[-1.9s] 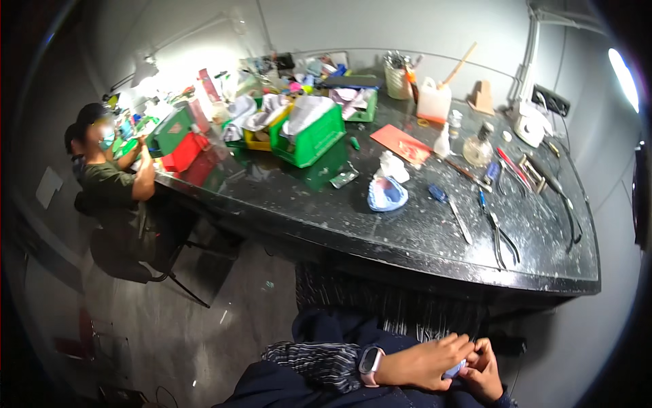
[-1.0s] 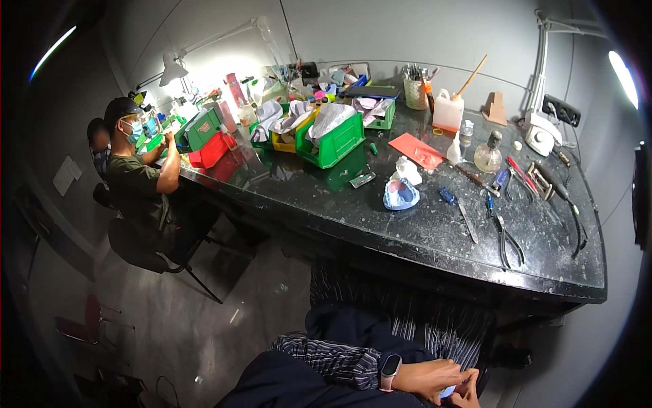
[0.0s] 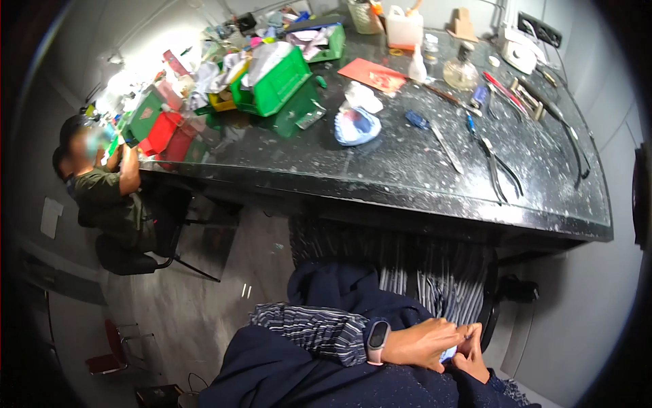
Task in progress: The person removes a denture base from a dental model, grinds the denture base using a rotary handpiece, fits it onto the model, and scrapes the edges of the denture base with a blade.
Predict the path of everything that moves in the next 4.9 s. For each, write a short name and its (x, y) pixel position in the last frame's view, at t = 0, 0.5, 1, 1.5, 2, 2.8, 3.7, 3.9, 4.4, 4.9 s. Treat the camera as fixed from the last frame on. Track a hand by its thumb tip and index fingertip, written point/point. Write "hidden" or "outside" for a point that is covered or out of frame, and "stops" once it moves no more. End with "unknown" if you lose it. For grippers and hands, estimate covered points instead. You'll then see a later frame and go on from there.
blue U-shaped dental model: (448, 354) (440, 349) (440, 357) (440, 357) (438, 360) (439, 363) (438, 367) (436, 367) (433, 358) (444, 351)
left hand: (439, 363)/(466, 326) (435, 364)/(449, 323) (438, 365)/(446, 337) (434, 371)/(445, 340) (430, 375)/(448, 342) (431, 374)/(448, 340) (430, 377)/(446, 347) (429, 377)/(443, 349) (430, 373)/(445, 342) (437, 378)/(452, 328)
right hand: (454, 353)/(466, 331) (432, 358)/(445, 326) (444, 360)/(460, 320) (439, 362)/(455, 323) (438, 364)/(452, 329) (444, 356)/(455, 319) (444, 358)/(453, 331) (444, 358)/(453, 333) (458, 337)/(469, 325) (465, 344)/(456, 336)

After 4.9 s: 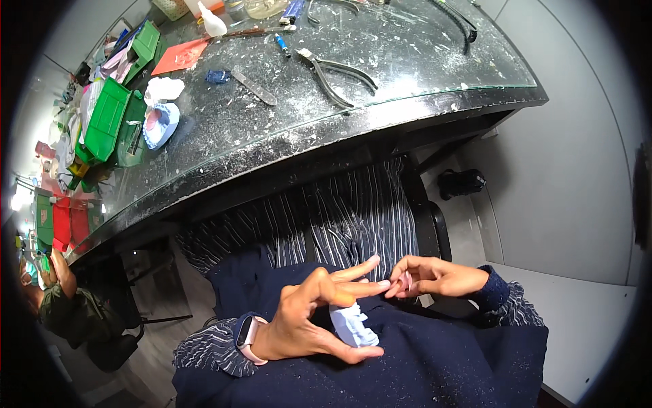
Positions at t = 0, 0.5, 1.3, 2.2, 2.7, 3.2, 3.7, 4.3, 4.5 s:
blue U-shaped dental model: (351, 326) (317, 314) (229, 117) stops
pink denture base: (404, 282) (400, 253) (321, 181) (267, 180) (249, 169) (272, 154) (250, 164) stops
left hand: (372, 352)/(349, 297) (347, 345)/(305, 274) (249, 177)/(215, 133) (256, 185)/(205, 130) (245, 193)/(221, 128) (227, 168)/(205, 131) (237, 175)/(192, 141) (246, 186)/(183, 138) (264, 205)/(184, 139)
right hand: (408, 283)/(391, 279) (407, 261)/(385, 241) (310, 157)/(275, 205) (268, 146)/(271, 205) (251, 155)/(236, 161) (271, 128)/(272, 151) (246, 124)/(264, 184) (249, 121)/(243, 184) (245, 122)/(228, 181)

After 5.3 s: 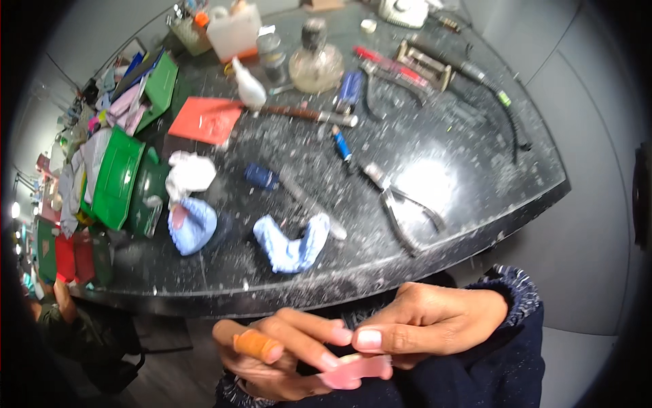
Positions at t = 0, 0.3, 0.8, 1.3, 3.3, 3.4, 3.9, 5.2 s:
pink denture base: (356, 371) (300, 324) (318, 285) (311, 266) (322, 260) (305, 235) (314, 277) (324, 269)
black rotary handpiece: (449, 59) (449, 59) (431, 81) (425, 199) (421, 187) (416, 191) (417, 182) (401, 196)
left hand: (355, 376)/(266, 335) (331, 338)/(223, 307) (331, 301)/(230, 267) (232, 345)/(214, 255) (304, 285)/(285, 256) (251, 232)/(192, 226) (246, 272)/(164, 299) (336, 283)/(296, 225)
right hand: (365, 339)/(382, 370) (467, 67)/(471, 52) (427, 48)/(414, 22) (407, 251)/(407, 214) (370, 205)/(394, 207) (372, 213)/(391, 208) (370, 213)/(391, 197) (353, 244)/(324, 230)

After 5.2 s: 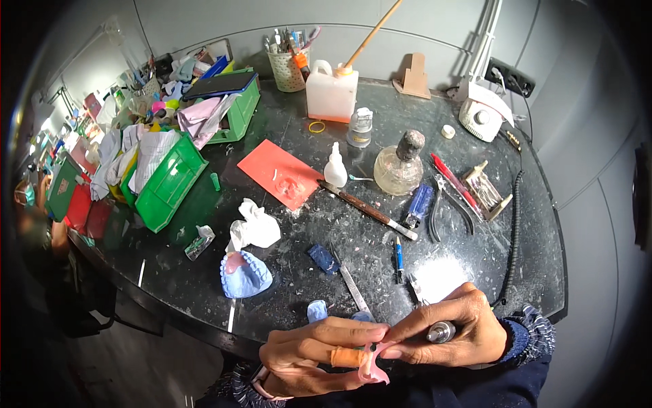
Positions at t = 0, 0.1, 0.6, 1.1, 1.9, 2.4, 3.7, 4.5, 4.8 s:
pink denture base: (373, 365) (373, 371) (361, 371) (373, 367) (371, 367) (370, 369) (370, 369) (382, 362) (378, 373)
black rotary handpiece: (446, 328) (440, 333) (436, 337) (435, 334) (434, 337) (435, 334) (443, 325) (460, 336) (451, 343)
left hand: (371, 371)/(366, 332) (374, 375)/(364, 360) (378, 384)/(365, 359) (371, 375)/(367, 344) (370, 375)/(368, 341) (370, 377)/(367, 348) (371, 373)/(369, 349) (373, 367)/(361, 338) (371, 379)/(358, 369)
right hand: (401, 354)/(384, 339) (399, 359)/(382, 344) (390, 377)/(403, 340) (381, 390)/(416, 344) (376, 382)/(425, 343) (375, 382)/(428, 342) (377, 370)/(429, 339) (403, 347)/(414, 340) (390, 371)/(421, 355)

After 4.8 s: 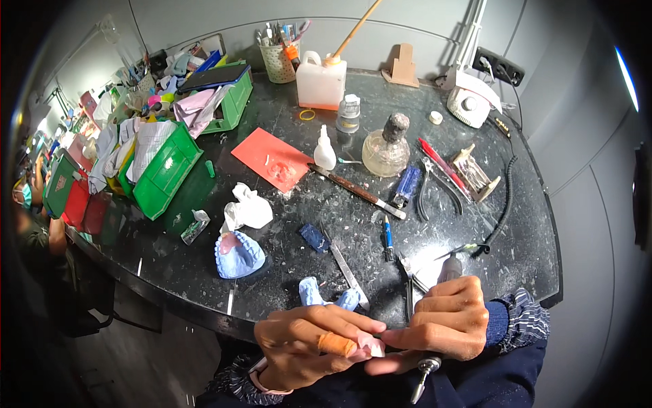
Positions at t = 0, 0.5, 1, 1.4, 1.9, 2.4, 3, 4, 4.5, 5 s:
blue U-shaped dental model: (329, 301) (329, 301) (329, 301) (329, 301) (329, 301) (329, 301) (328, 314) (343, 357) (346, 382) (344, 389)
pink denture base: (368, 347) (372, 365) (374, 362) (368, 354) (365, 340) (368, 330) (362, 320) (361, 358) (370, 390) (364, 396)
black rotary handpiece: (440, 317) (444, 289) (443, 292) (442, 290) (443, 330) (444, 325) (424, 319) (434, 345) (432, 360) (427, 360)
left hand: (361, 353)/(347, 342) (362, 359)/(293, 318) (372, 364)/(345, 316) (361, 368)/(327, 291) (356, 338)/(305, 272) (272, 303)/(225, 262) (348, 339)/(320, 267) (341, 365)/(386, 311) (380, 390)/(391, 333) (363, 401)/(373, 346)
right hand: (381, 346)/(411, 329) (381, 354)/(433, 304) (384, 360)/(432, 306) (388, 366)/(428, 302) (384, 350)/(377, 311) (393, 319)/(382, 310) (401, 327)/(376, 306) (392, 356)/(369, 345) (380, 374)/(359, 364) (384, 390)/(357, 365)

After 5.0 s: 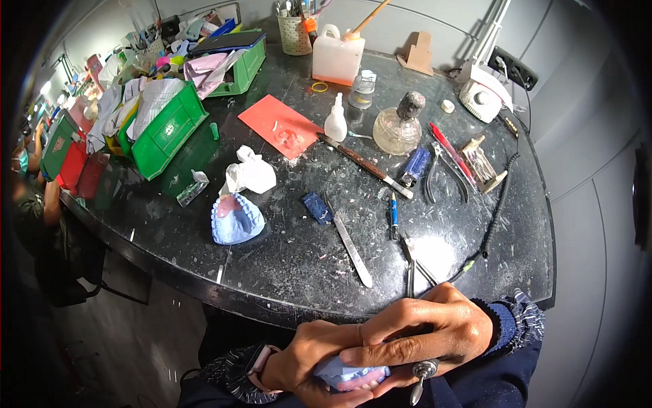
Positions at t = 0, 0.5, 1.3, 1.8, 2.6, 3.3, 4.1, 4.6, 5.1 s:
blue U-shaped dental model: (343, 372) (350, 360) (358, 359) (363, 351) (351, 347) (353, 336) (348, 309) (342, 302) (339, 301)
pink denture base: (362, 381) (381, 368) (391, 361) (383, 351) (378, 352) hidden hidden hidden hidden
black rotary handpiece: (433, 345) (437, 331) (436, 345) (434, 342) (434, 335) (414, 341) (440, 293) (446, 297) (439, 288)
left hand: (359, 387)/(374, 327) (374, 378)/(402, 308) (369, 373)/(382, 317) (368, 362)/(382, 304) (359, 364)/(377, 305) (361, 345)/(373, 290) (375, 340)/(357, 266) (376, 335)/(345, 260) (371, 330)/(340, 259)
right hand: (383, 376)/(359, 346) (394, 339)/(371, 330) (400, 365)/(361, 335) (400, 355)/(360, 325) (407, 351)/(352, 315) (394, 347)/(353, 315) (391, 319)/(377, 288) (396, 318)/(393, 307) (377, 319)/(374, 322)

